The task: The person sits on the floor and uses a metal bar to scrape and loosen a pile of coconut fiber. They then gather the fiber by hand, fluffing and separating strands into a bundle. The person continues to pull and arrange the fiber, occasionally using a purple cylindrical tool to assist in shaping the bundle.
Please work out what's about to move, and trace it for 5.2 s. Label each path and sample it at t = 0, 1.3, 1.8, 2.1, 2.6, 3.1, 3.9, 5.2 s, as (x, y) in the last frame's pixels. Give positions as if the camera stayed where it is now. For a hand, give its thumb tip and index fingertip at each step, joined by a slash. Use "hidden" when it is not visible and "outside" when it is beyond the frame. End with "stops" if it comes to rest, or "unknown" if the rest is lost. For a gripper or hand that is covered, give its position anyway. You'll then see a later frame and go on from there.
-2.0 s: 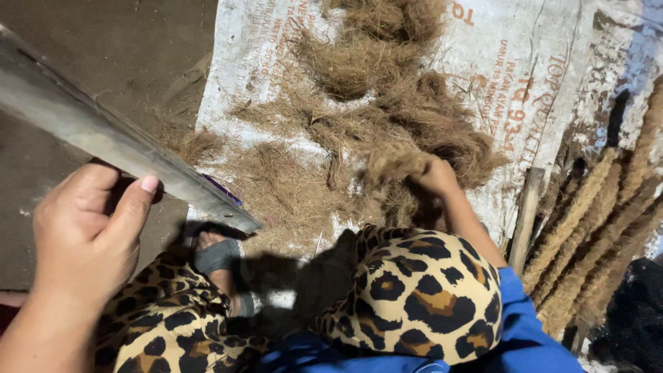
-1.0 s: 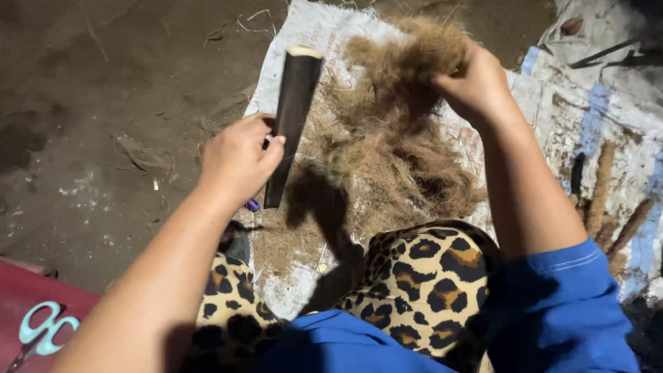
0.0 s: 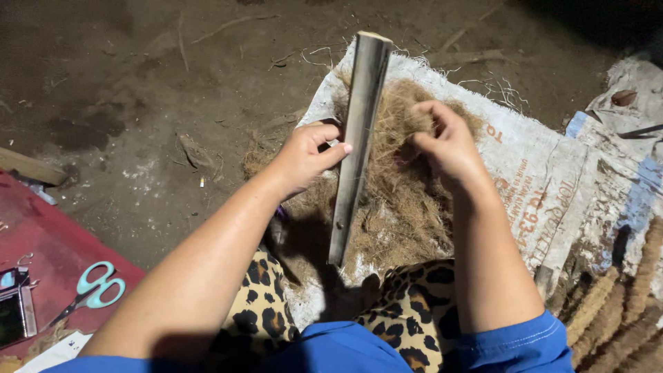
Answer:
bundle of brown coconut fiber: (406, 119) (412, 116) (392, 137) (393, 131) (394, 131) (403, 125) (414, 120) (425, 117)
left hand: (349, 147)/(331, 151) (349, 156)/(353, 154) (352, 157)/(350, 157) (348, 146)/(342, 145) (345, 148)/(329, 153) (348, 154)/(338, 155) (345, 156)/(338, 159) (353, 152)/(348, 152)
right hand: (416, 140)/(413, 115) (417, 131)/(439, 99) (373, 153)/(382, 120) (382, 146)/(395, 128) (401, 138)/(417, 126) (402, 151)/(399, 122) (430, 126)/(435, 100) (435, 109)/(432, 100)

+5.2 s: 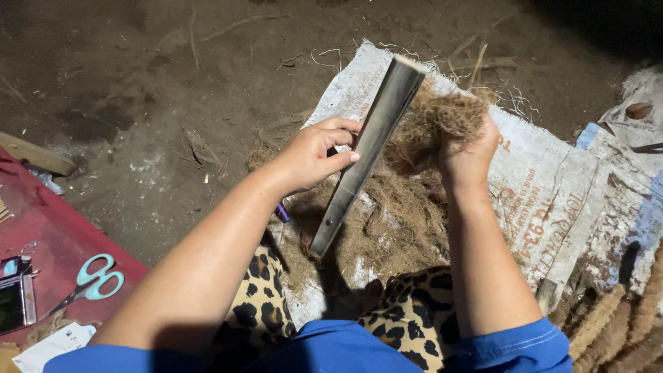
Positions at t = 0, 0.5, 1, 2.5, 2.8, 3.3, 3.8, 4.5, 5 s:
long gray flat stick: (366, 155) (365, 169) (364, 169) (377, 178) (362, 193) (366, 183) (377, 186) (369, 182) (364, 182)
bundle of brown coconut fiber: (435, 122) (410, 131) (413, 127) (383, 123) (388, 127) (381, 128) (393, 138) (396, 126) (391, 129)
left hand: (362, 155)/(356, 154) (360, 168)/(364, 164) (358, 168)/(358, 157) (359, 146)/(338, 101) (363, 158)/(358, 121) (367, 145)/(353, 115) (373, 176)/(343, 128) (353, 134)/(351, 119) (366, 157)/(362, 136)
right hand: (445, 114)/(443, 105) (433, 130)/(423, 125) (443, 130)/(416, 123) (409, 137)/(418, 101) (421, 127)/(444, 101) (412, 146)/(415, 117) (418, 138)/(428, 115) (418, 131)/(437, 97) (404, 140)/(419, 103)

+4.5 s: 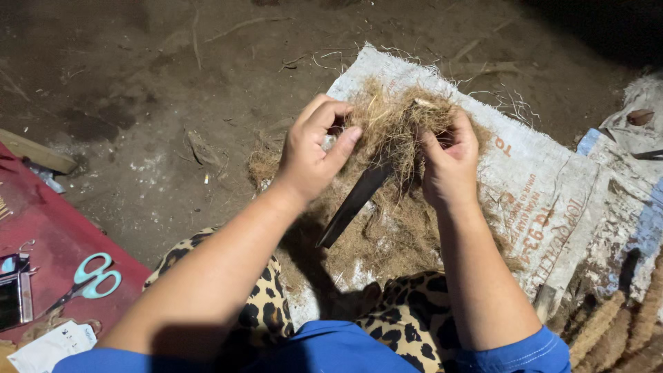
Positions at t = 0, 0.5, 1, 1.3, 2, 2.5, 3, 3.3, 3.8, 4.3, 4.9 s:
long gray flat stick: (371, 181) (367, 181) (369, 182) (369, 185) (367, 185) (372, 184) (372, 182) (363, 188) (366, 191) (355, 184) (356, 167)
bundle of brown coconut fiber: (399, 126) (394, 129) (392, 133) (396, 138) (392, 137) (396, 129) (392, 129) (399, 129) (404, 133) (380, 137) (343, 99)
left hand: (357, 133)/(355, 118) (369, 157)/(365, 136) (348, 135)/(348, 127) (342, 126)/(342, 114) (374, 137)/(373, 113) (374, 157)/(363, 136) (380, 159)/(353, 114) (371, 156)/(358, 118) (377, 161)/(375, 129) (370, 158)/(367, 127) (349, 116)/(339, 101)
right hand: (421, 132)/(440, 98) (407, 141)/(423, 104) (411, 144)/(428, 107) (412, 145)/(424, 108) (406, 142)/(418, 109) (418, 135)/(432, 105) (402, 149)/(414, 128) (407, 143)/(424, 117) (408, 141)/(423, 110) (416, 138)/(419, 118) (387, 145)/(396, 139)

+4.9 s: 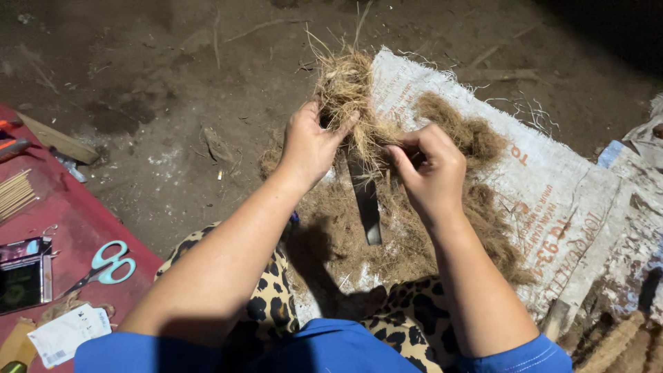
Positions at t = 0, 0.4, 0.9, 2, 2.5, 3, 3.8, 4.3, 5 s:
long gray flat stick: (360, 171) (365, 190) (375, 200) (360, 178) (363, 195) (347, 194) (366, 192) (350, 202) (345, 234)
bundle of brown coconut fiber: (349, 104) (346, 102) (356, 106) (358, 106) (352, 107) (353, 110) (371, 95) (353, 103) (391, 146)
left hand: (355, 121)/(346, 106) (353, 117)/(345, 100) (365, 128)/(353, 102) (362, 130)/(358, 110) (360, 121)/(361, 115) (357, 124)/(358, 116) (368, 132)/(366, 133) (364, 137)/(375, 159) (373, 169)/(392, 180)
right hand: (392, 150)/(401, 144) (372, 160)/(389, 139) (369, 172)/(379, 130) (370, 154)/(387, 147) (367, 155)/(379, 147) (357, 161)/(366, 152) (372, 153)/(385, 144) (408, 143)/(404, 132) (396, 150)/(411, 108)

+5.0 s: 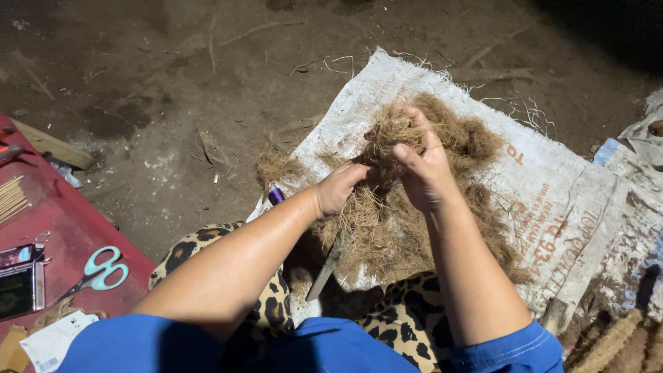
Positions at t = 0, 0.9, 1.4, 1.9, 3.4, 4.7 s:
long gray flat stick: (343, 233) (318, 255) (304, 265) (309, 258) (338, 241) (335, 247)
bundle of brown coconut fiber: (388, 145) (388, 147) (393, 157) (394, 147) (389, 143) (368, 143)
left hand: (371, 169)/(390, 180) (375, 161)/(383, 174) (369, 150)/(390, 162) (379, 158)/(371, 165) (388, 156)/(392, 143) (379, 158)/(385, 146)
right hand: (393, 149)/(409, 107) (399, 137)/(401, 114) (417, 135)/(428, 130) (415, 139)/(423, 107) (392, 144)/(403, 122) (392, 151)/(389, 149)

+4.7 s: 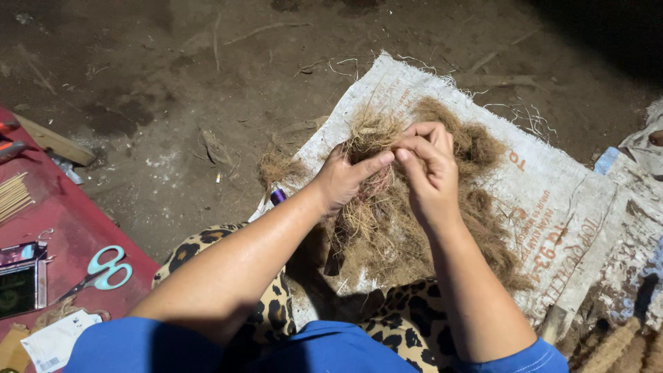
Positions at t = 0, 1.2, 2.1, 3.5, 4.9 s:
bundle of brown coconut fiber: (373, 145) (386, 171) (387, 153) (382, 159) (385, 179)
left hand: (384, 161)/(388, 148) (408, 203)/(408, 186) (400, 184)/(395, 159) (370, 144)/(382, 144) (380, 159)/(404, 168)
right hand: (397, 153)/(393, 151) (406, 161)/(413, 156) (398, 156)/(403, 141) (403, 139)/(379, 124) (414, 179)/(382, 130)

